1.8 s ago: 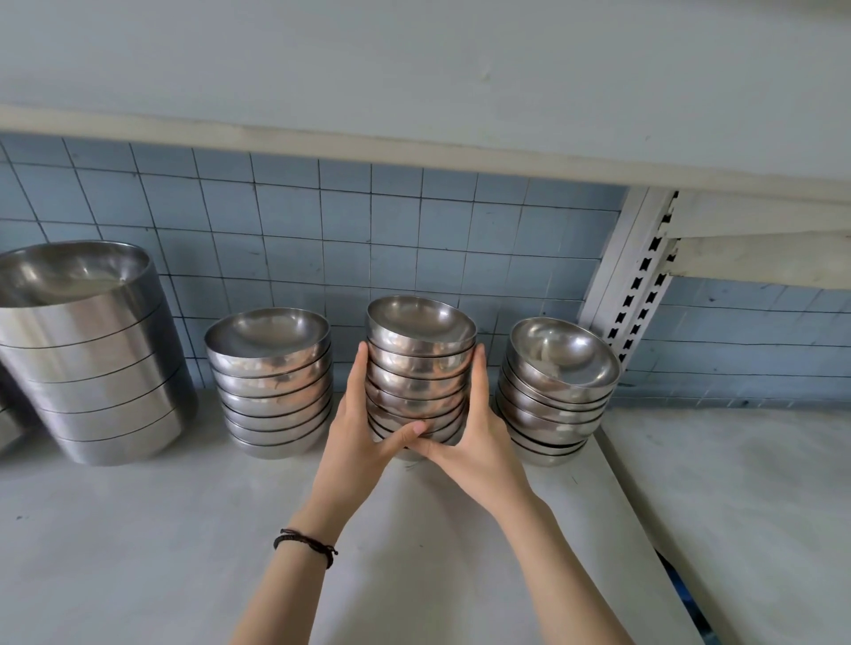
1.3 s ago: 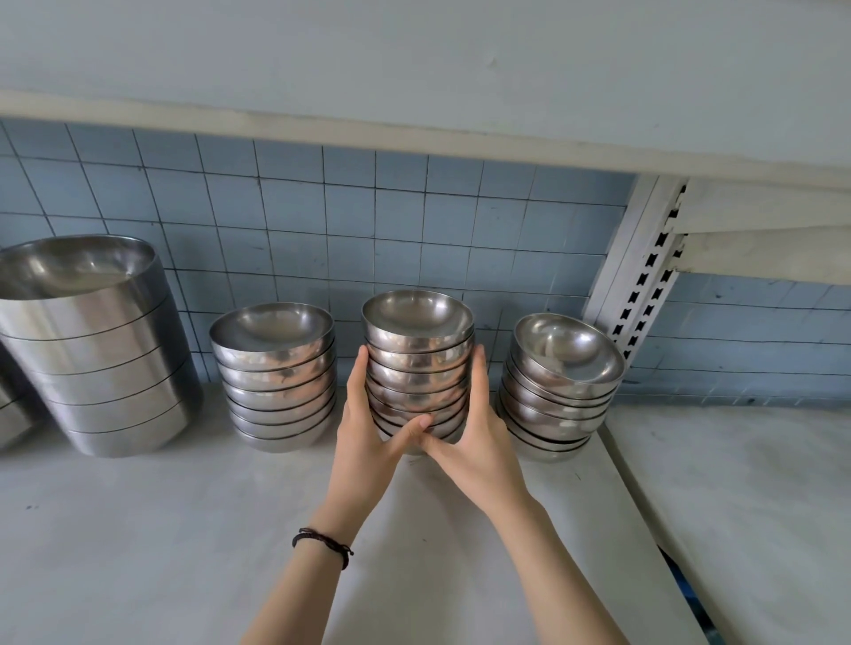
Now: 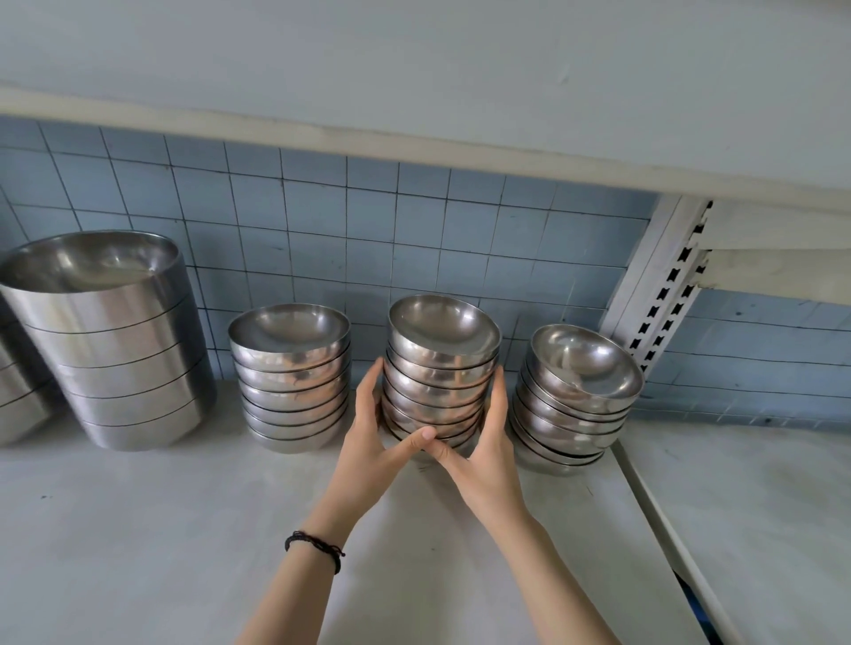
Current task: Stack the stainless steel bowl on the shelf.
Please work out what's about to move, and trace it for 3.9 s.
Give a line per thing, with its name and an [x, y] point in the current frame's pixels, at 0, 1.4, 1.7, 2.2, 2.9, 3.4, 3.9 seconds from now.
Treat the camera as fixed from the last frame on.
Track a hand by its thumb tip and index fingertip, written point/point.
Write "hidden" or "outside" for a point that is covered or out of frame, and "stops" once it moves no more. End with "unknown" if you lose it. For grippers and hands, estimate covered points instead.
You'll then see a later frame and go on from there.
left hand: [437, 428]/[383, 358] [440, 373]/[384, 315] [438, 372]/[384, 316] [437, 371]/[383, 314] [443, 388]/[370, 321] [445, 436]/[393, 373] [447, 429]/[384, 373]
right hand: [415, 432]/[495, 361] [461, 367]/[496, 311] [457, 370]/[495, 314] [454, 356]/[500, 303] [459, 361]/[532, 301] [438, 421]/[507, 356] [442, 411]/[491, 367]

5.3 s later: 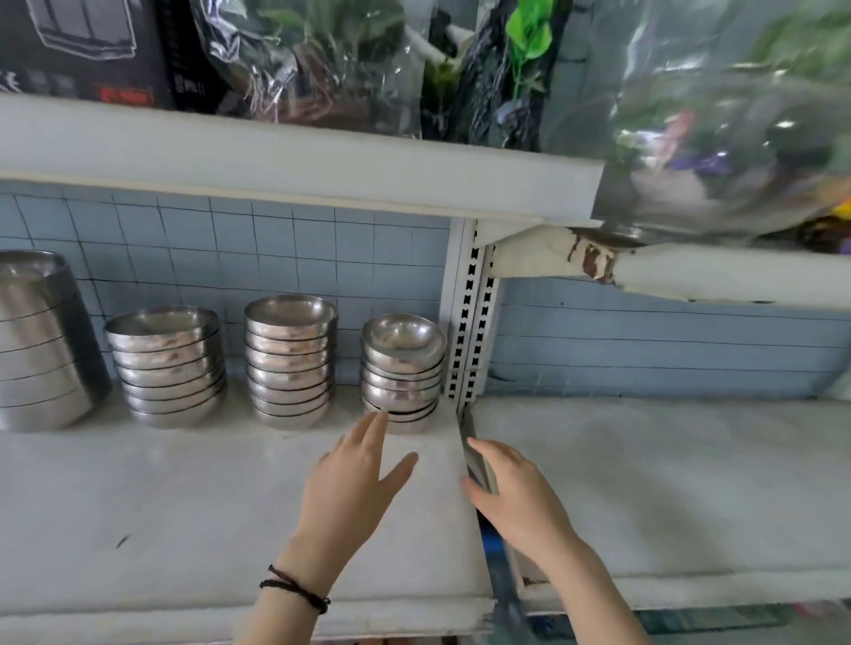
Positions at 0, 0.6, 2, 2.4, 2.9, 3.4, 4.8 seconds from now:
left hand: [414, 445]/[386, 394] [414, 363]/[356, 316] [411, 378]/[358, 327] [412, 386]/[360, 330] [410, 403]/[376, 356] [411, 401]/[371, 357] [400, 426]/[367, 372]
right hand: [461, 469]/[467, 427] [424, 366]/[453, 319] [407, 364]/[442, 314] [406, 371]/[443, 313] [402, 402]/[450, 337] [401, 418]/[443, 340] [404, 428]/[439, 351]

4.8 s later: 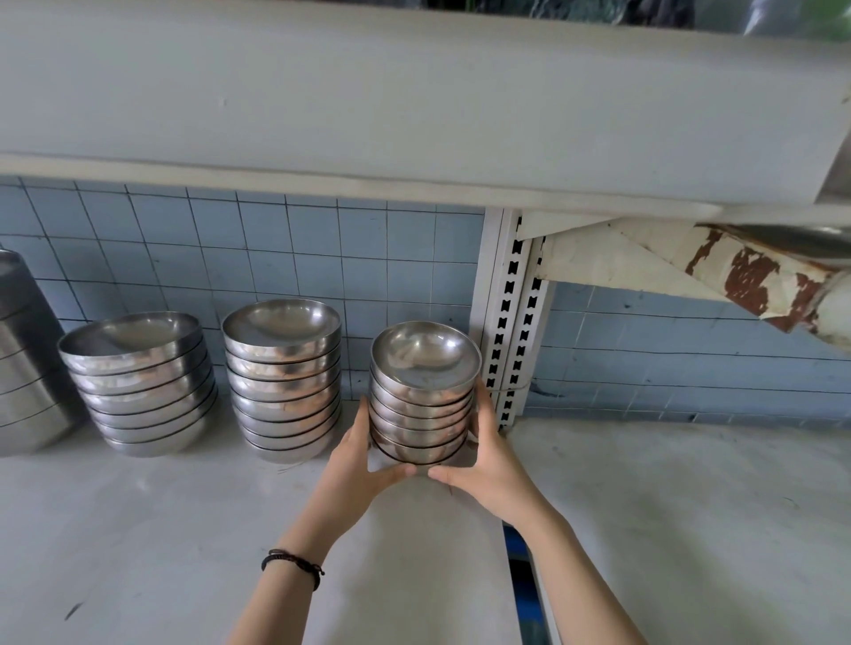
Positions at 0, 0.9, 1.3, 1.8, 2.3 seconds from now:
left hand: [417, 467]/[379, 393] [423, 463]/[393, 402] [437, 431]/[363, 342] [437, 438]/[366, 346] [425, 410]/[373, 347]
right hand: [421, 473]/[468, 372] [422, 463]/[474, 374] [431, 411]/[494, 325] [427, 408]/[483, 327] [426, 410]/[487, 329]

